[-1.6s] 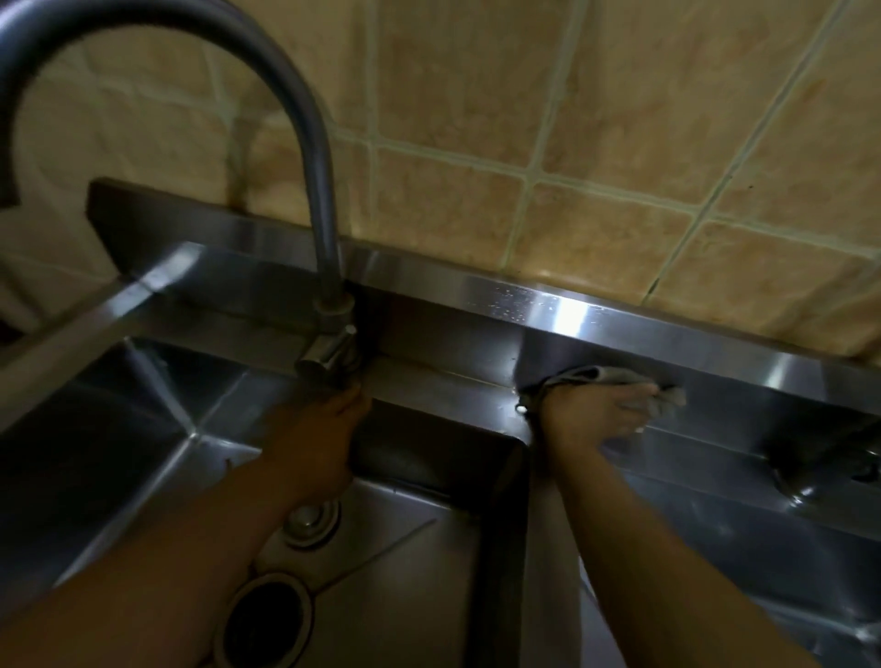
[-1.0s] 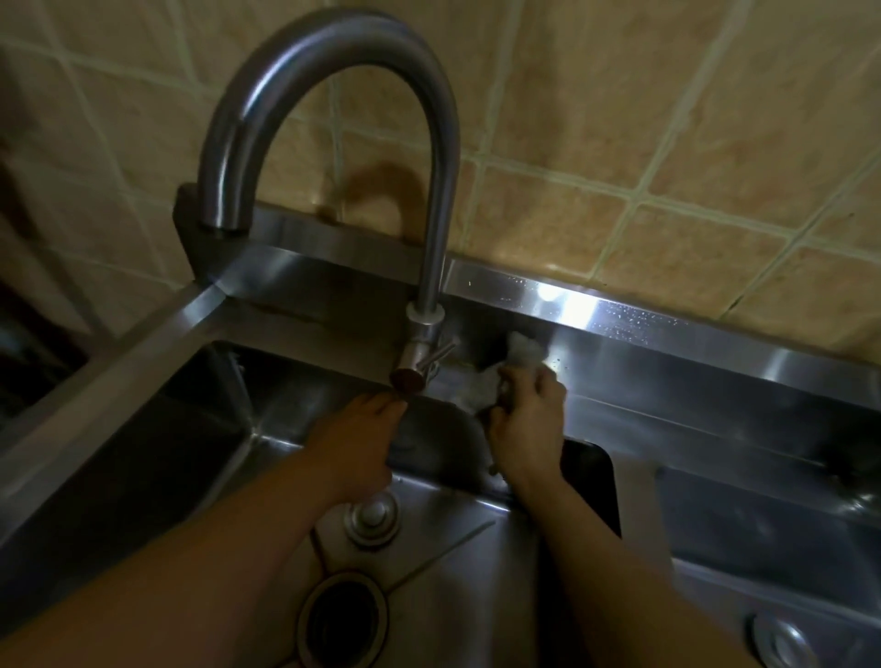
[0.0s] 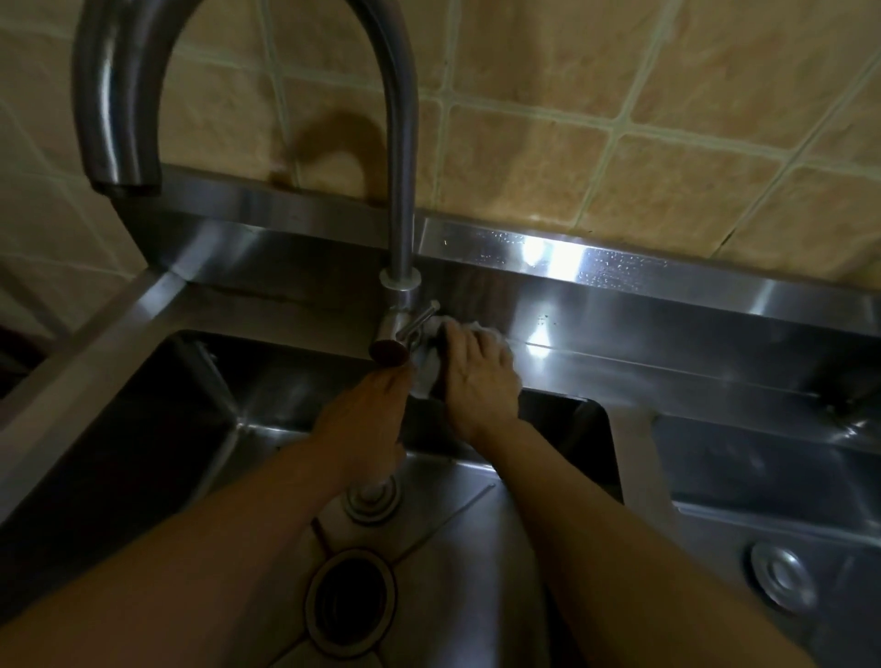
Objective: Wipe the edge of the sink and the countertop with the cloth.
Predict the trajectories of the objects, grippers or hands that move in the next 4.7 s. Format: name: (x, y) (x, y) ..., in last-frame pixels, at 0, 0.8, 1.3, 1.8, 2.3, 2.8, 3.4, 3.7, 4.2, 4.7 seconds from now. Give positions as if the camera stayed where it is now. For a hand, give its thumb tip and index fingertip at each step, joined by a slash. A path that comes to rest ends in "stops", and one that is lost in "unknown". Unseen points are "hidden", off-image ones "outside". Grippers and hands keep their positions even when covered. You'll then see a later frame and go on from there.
gray cloth: (443, 350) (584, 372) (675, 281) (583, 272) (463, 240) (511, 278) (551, 321) (457, 308) (605, 347) (610, 388)
left hand: (416, 441)/(421, 356) (475, 421)/(489, 355) (472, 420)/(491, 354) (464, 424)/(493, 355) (424, 429)/(448, 355) (425, 434)/(448, 356) (424, 435)/(447, 355) (410, 437)/(431, 357) (463, 443)/(473, 356) (536, 444)/(544, 371)
right hand: (439, 374)/(446, 317) (599, 380)/(599, 362) (640, 307)/(705, 259) (580, 306)/(579, 241) (444, 290)/(437, 224) (505, 315)/(484, 272) (560, 365)/(515, 332) (451, 349)/(418, 318) (612, 388)/(583, 358) (622, 396)/(615, 350)

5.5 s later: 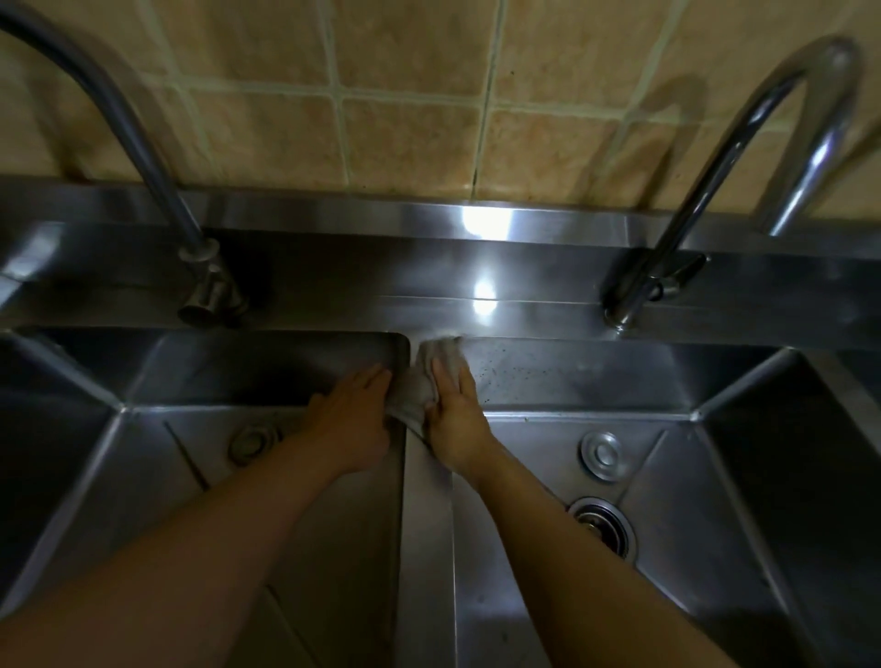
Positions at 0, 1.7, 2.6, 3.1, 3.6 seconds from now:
gray cloth: (421, 384) (440, 459) (443, 529) (438, 553) (444, 614)
left hand: (393, 419)/(387, 359) (438, 434)/(424, 388) (434, 484)/(420, 436) (436, 547)/(417, 493) (430, 555)/(406, 499)
right hand: (427, 401)/(435, 349) (443, 438)/(438, 420) (441, 517)/(427, 495) (439, 539)/(426, 522) (433, 599)/(414, 580)

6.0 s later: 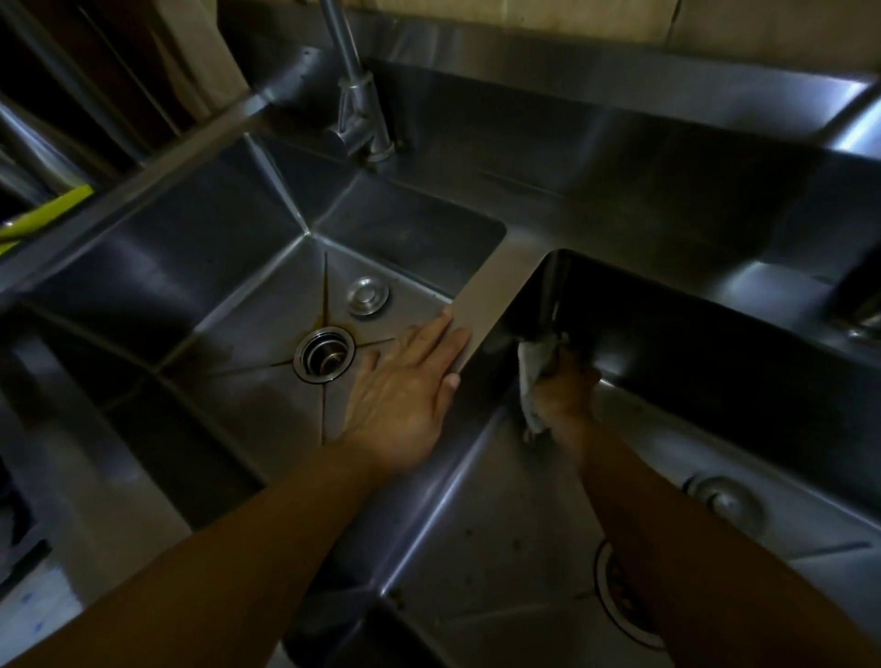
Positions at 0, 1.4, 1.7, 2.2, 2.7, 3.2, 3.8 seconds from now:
gray cloth: (535, 379) (418, 610) (486, 662) (539, 527) (571, 339) (592, 280) (636, 326)
left hand: (455, 369)/(464, 318) (407, 424)/(411, 370) (407, 425)/(411, 370) (440, 372)/(446, 320) (536, 284)/(558, 234) (543, 267)/(569, 229) (541, 262)/(564, 230)
right hand: (539, 375)/(561, 348) (411, 626)/(396, 579) outside/(472, 651) (555, 534)/(540, 519) (579, 357)/(587, 336) (585, 285)/(593, 287) (629, 328)/(641, 335)

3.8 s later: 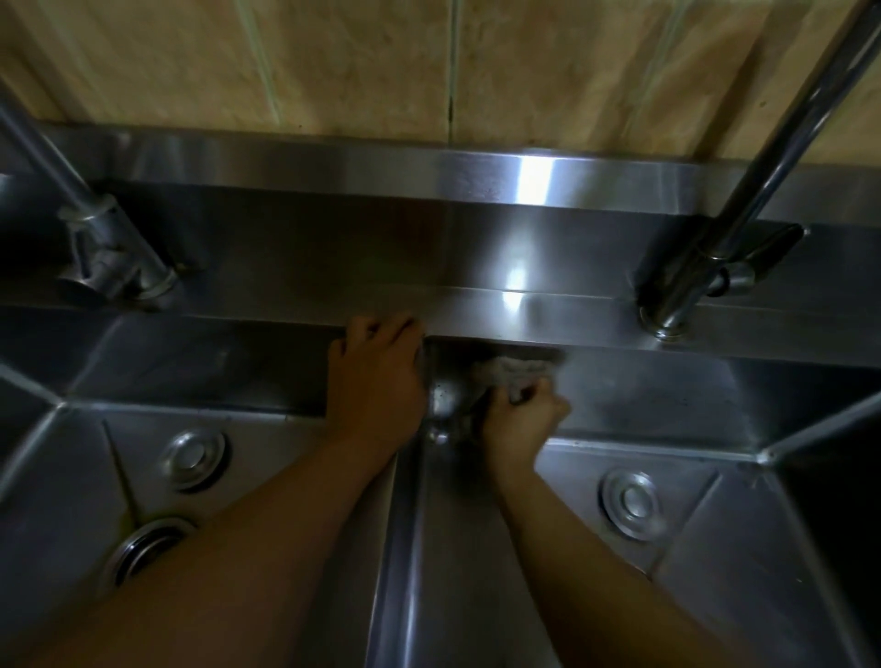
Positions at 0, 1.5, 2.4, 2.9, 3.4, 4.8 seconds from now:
gray cloth: (509, 379) (531, 427) (500, 440) (449, 438) (566, 381) (645, 396)
left hand: (410, 356)/(417, 317) (418, 357)/(421, 313) (420, 358)/(423, 311) (414, 358)/(423, 312) (414, 368)/(422, 315) (577, 389)/(587, 339)
right hand: (505, 384)/(516, 384) (529, 420)/(553, 418) (489, 447)/(520, 428) (455, 423)/(455, 421) (581, 383)/(583, 369) (651, 394)/(669, 407)

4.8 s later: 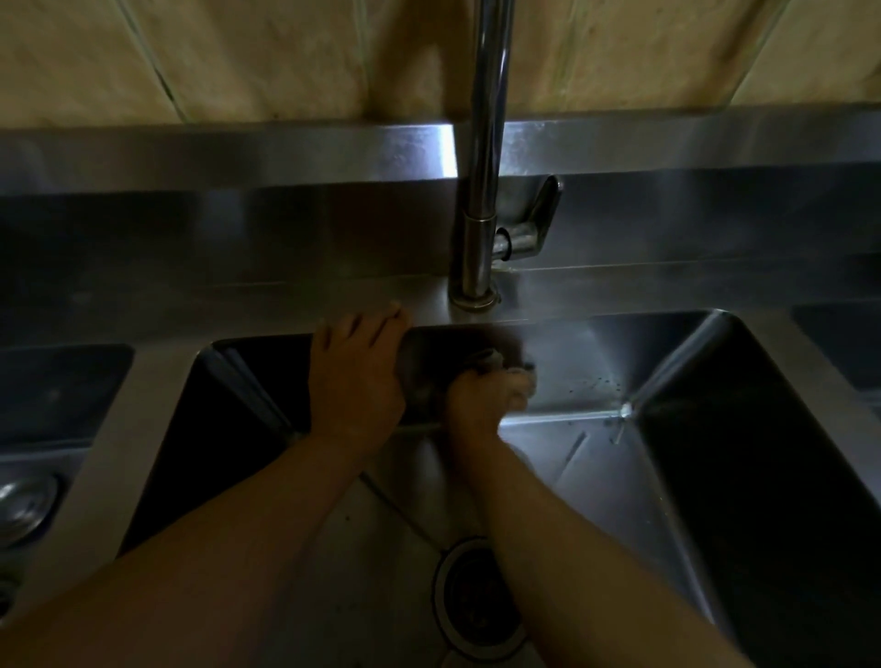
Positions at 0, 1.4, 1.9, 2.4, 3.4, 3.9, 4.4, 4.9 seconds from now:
gray cloth: (496, 369) (579, 399) (519, 413) (463, 427) (534, 427) (611, 439) (484, 426) (383, 495)
left hand: (387, 374)/(399, 321) (379, 382)/(402, 319) (379, 370)/(408, 301) (387, 368)/(409, 303) (468, 380)/(493, 309) (457, 384)/(487, 314) (323, 392)/(318, 303) (303, 412)/(307, 313)
right hand: (496, 366)/(522, 376) (565, 392)/(571, 398) unknown

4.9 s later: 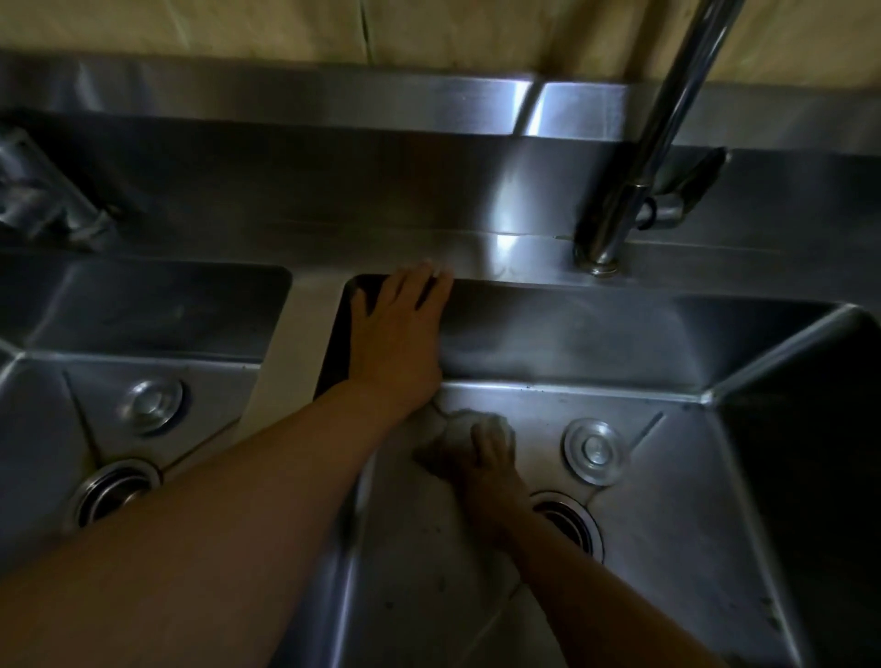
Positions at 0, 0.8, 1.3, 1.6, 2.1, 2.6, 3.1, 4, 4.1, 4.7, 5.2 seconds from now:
gray cloth: (465, 441) (689, 412) (784, 417) (803, 396) (795, 370) (719, 427) (849, 448) outside outside (831, 580) (870, 635)
left hand: (425, 350)/(442, 259) (615, 392)/(591, 341) (780, 389)/(787, 371) (801, 369)/(806, 359) (816, 389)/(789, 358) (741, 424)/(706, 397) (864, 444)/(829, 403) outside outside/(863, 489) (844, 558)/(786, 504) outside/(841, 586)
right hand: (459, 478)/(447, 437) (700, 449)/(719, 420) outside outside outside outside outside outside outside outside outside

